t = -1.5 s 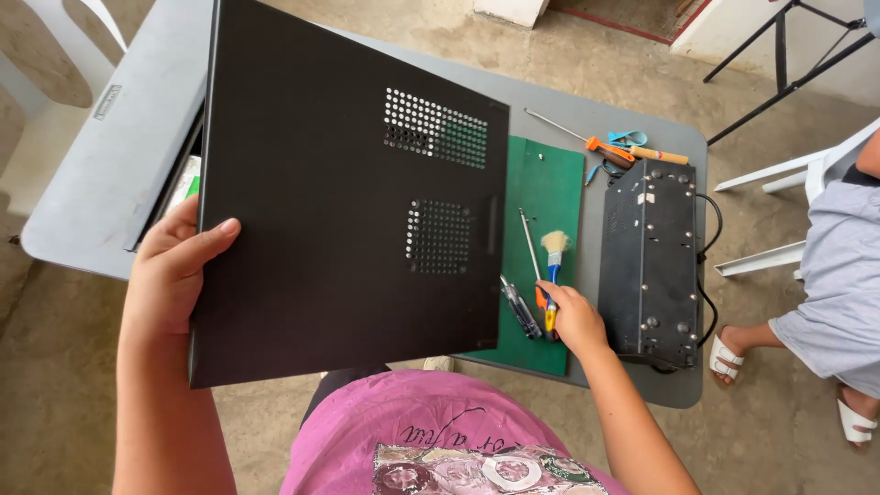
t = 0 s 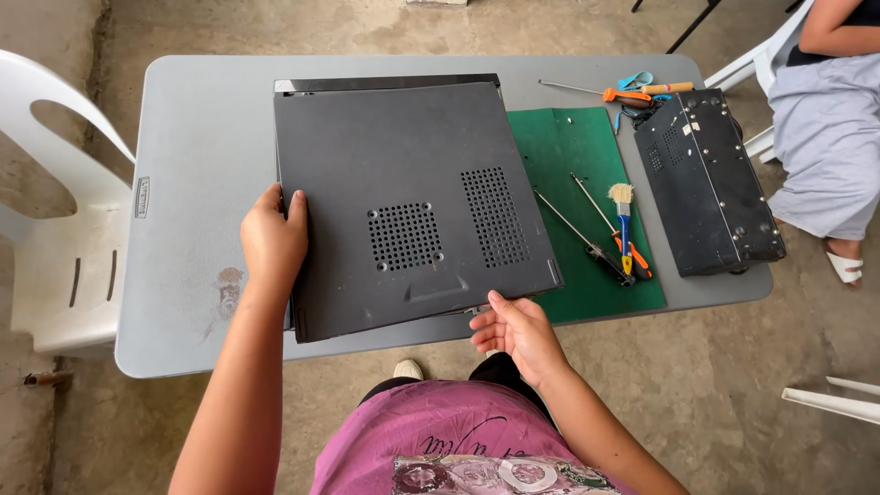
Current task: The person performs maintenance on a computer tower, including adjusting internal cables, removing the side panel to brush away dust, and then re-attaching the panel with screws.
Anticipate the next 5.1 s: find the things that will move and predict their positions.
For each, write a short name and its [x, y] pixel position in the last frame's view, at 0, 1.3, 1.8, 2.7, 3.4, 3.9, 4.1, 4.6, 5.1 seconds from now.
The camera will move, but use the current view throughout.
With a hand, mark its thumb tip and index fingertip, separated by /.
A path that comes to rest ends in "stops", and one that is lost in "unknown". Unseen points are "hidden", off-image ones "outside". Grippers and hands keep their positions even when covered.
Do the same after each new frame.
black vented side panel: [410, 209] [400, 206] [401, 199] [401, 203] [412, 205] [415, 203] [415, 203] [411, 183] [409, 216]
left hand: [297, 194]/[279, 191] [438, 315]/[427, 273] [441, 309]/[426, 266] [415, 308]/[387, 272] [297, 260]/[293, 255] [295, 261]/[273, 237] [301, 259]/[283, 231] [297, 226]/[289, 212] [304, 265]/[289, 244]
right hand: [492, 293]/[483, 310] [350, 95]/[358, 64] [347, 88]/[359, 79] [361, 204]/[340, 181] [523, 235]/[536, 208] [535, 220]/[539, 198] [534, 217]/[536, 196] [543, 202]/[541, 183] [525, 235]/[534, 206]

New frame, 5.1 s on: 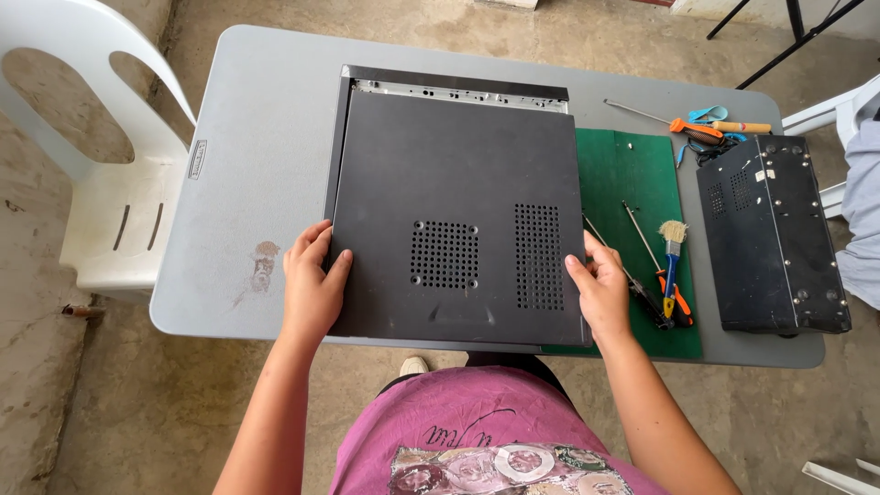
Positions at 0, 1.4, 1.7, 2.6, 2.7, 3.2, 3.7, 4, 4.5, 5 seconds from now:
black vented side panel: [457, 220] [454, 201] [451, 204] [453, 208] [452, 206] [453, 203] [453, 200] [436, 205] [412, 206] [379, 186]
black computer tower: [450, 209] [450, 209] [450, 209] [450, 209] [450, 209] [449, 204] [449, 198] [431, 203] [405, 207] [371, 192]
left hand: [346, 253]/[335, 230] [457, 329]/[429, 255] [459, 331]/[429, 258] [380, 265]/[318, 216] [365, 252]/[312, 214] [389, 329]/[334, 224] [364, 235]/[343, 207] [342, 262]/[311, 236] [282, 153]/[229, 138] [227, 170]/[209, 175]
right hand: [570, 259]/[585, 230] [532, 181]/[552, 144] [467, 99]/[482, 74] [486, 190]/[495, 135] [517, 206]/[537, 152] [542, 222]/[583, 179] [538, 264]/[576, 228] [522, 243]/[545, 194] [527, 270]/[542, 261] [511, 180]/[526, 171]

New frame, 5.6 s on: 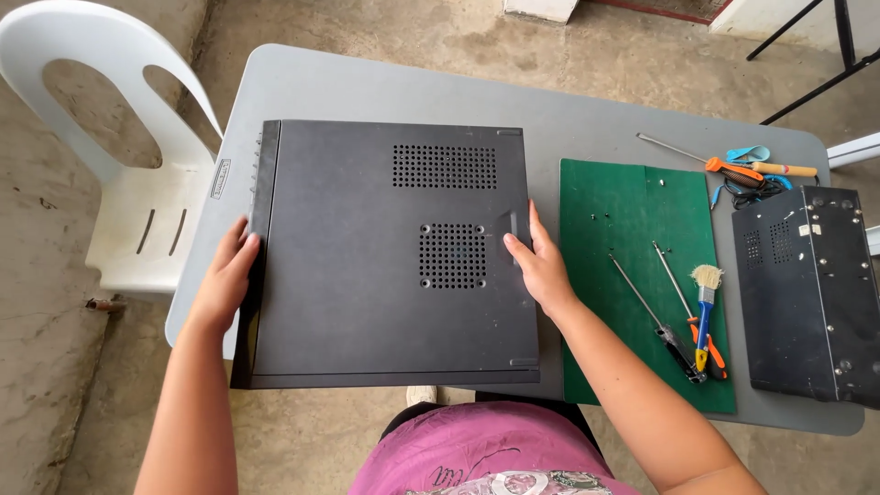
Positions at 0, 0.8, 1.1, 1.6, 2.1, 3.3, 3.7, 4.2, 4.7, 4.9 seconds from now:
black vented side panel: [396, 247] [413, 240] [414, 241] [400, 238] [355, 252] stops
black computer tower: [389, 253] [405, 246] [406, 245] [390, 243] [367, 261] stops
screwdriver with clear black handle: [659, 326] [659, 326] [659, 326] [659, 326] [658, 318] [763, 322] [745, 323] [720, 344] stops
small dark screw: [593, 216] [593, 216] [593, 216] [593, 216] [593, 216] [595, 221] [675, 253] [692, 271] [689, 274] [681, 274]
left hand: [256, 236]/[243, 223] [320, 205]/[282, 176] [307, 189]/[278, 158] [311, 175]/[295, 145] [538, 204]/[538, 153] [594, 223]/[592, 221] [672, 258]/[663, 251] [690, 279]/[679, 273] [682, 274]/[675, 275] [676, 277]/[667, 274]
right hand: [511, 238]/[534, 203] [531, 244]/[558, 218] [535, 252]/[559, 223] [530, 261]/[558, 227] [663, 348]/[684, 334] [771, 359]/[772, 361] [763, 364]/[762, 365] [748, 384]/[745, 375] stops

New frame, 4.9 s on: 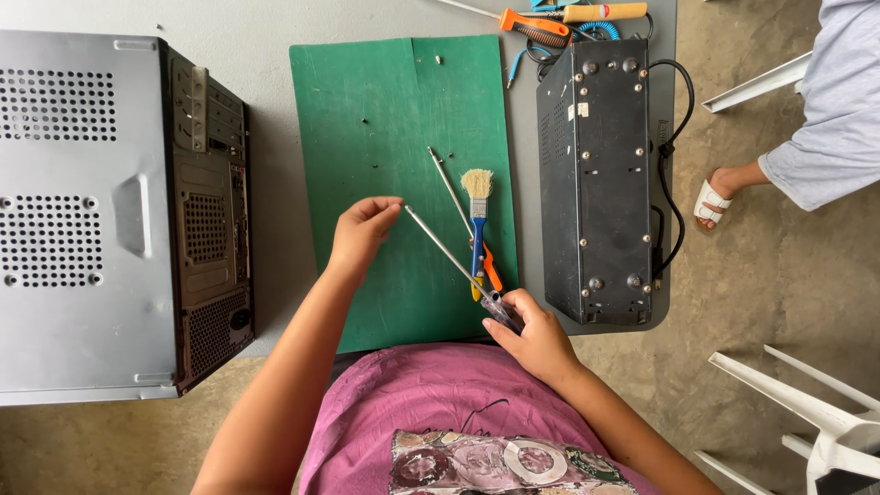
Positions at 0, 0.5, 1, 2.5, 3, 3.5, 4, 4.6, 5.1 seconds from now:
screwdriver with clear black handle: [470, 279] [492, 273] [497, 263] [481, 277] [481, 277] [482, 276] [477, 279] [456, 277] [376, 294]
small dark screw: [403, 203] hidden hidden [358, 182] stops
small metal screw: [450, 154] [452, 156] [413, 185] [419, 198] [419, 199] [418, 199] [419, 202] [382, 206] [268, 234]
left hand: [400, 207]/[400, 202] [453, 165]/[448, 154] [416, 191]/[410, 186] [416, 200]/[419, 199] [414, 200]/[419, 198] [417, 195]/[420, 194] [418, 198]/[422, 197] [378, 205]/[382, 200] [307, 305]/[304, 282]
right hand: [488, 322]/[499, 308] [503, 317]/[514, 309] [501, 312]/[511, 302] [493, 320]/[504, 307] [496, 321]/[509, 304] [497, 318]/[512, 301] [489, 320]/[495, 313] [475, 318]/[489, 298] [416, 323]/[421, 296]

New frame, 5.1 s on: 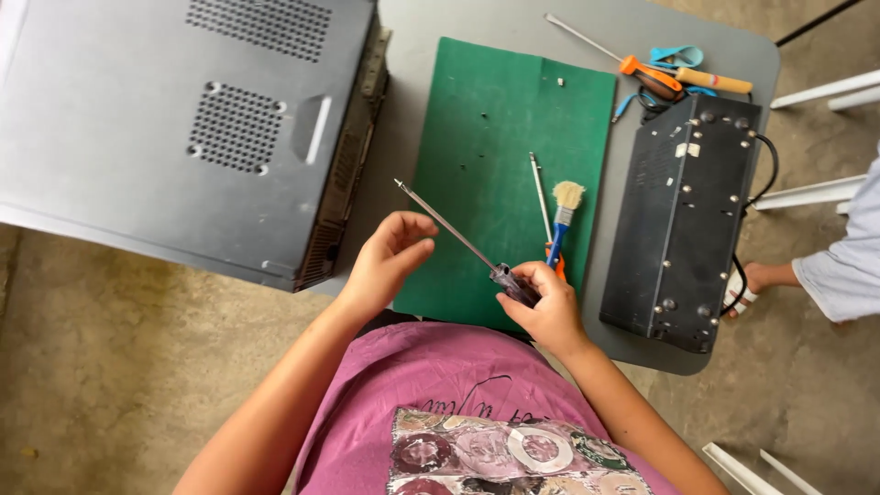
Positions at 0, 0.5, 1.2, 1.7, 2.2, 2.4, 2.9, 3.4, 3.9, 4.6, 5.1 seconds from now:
screwdriver with clear black handle: [481, 257] [427, 278] [420, 278] [432, 271] stops
small metal screw: [397, 182] [319, 236] [310, 244] stops
left hand: [431, 245]/[430, 226] [319, 273]/[276, 193] [300, 261]/[279, 191] [301, 262]/[278, 190] [300, 260]/[278, 190] [300, 258]/[278, 190] [298, 256]/[277, 190] [297, 254]/[276, 189] [296, 255]/[276, 191] [300, 248]/[276, 190] [300, 247]/[276, 189]
right hand: [500, 297]/[511, 274] [459, 311]/[463, 284] [452, 305]/[452, 279] [485, 292]/[491, 270] [494, 293]/[497, 266] [505, 281]/[490, 288] [500, 284]/[491, 283] [495, 284]/[485, 290] [500, 275]/[488, 288] [488, 293]/[490, 269] [494, 277]/[486, 283]

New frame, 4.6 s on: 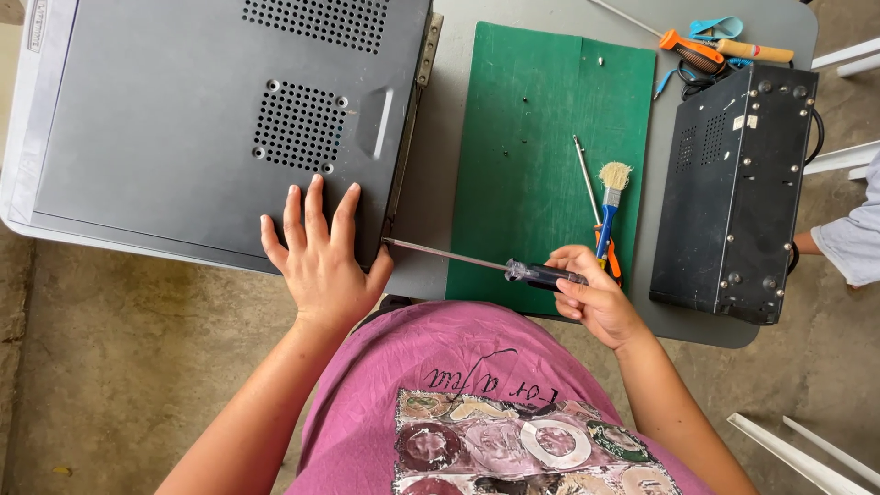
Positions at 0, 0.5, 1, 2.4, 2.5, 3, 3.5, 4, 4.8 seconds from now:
screwdriver with clear black handle: [492, 264] [491, 264] [493, 264] [496, 259] [499, 258] [497, 257] [497, 257] [515, 256] [583, 231]
left hand: [377, 247]/[355, 189] [377, 246]/[355, 188] [379, 247]/[355, 189] [374, 266]/[371, 199] [375, 269]/[374, 203] [373, 262]/[383, 207] [373, 261]/[383, 206] [376, 258]/[385, 206] [385, 236]/[392, 231]
right hand: [557, 280]/[555, 256] [561, 264]/[550, 270] [562, 260]/[552, 272] [563, 278]/[557, 260] [567, 274]/[570, 255] [571, 248]/[558, 262] [565, 278]/[563, 254] [594, 258]/[579, 267] [647, 262]/[635, 269]

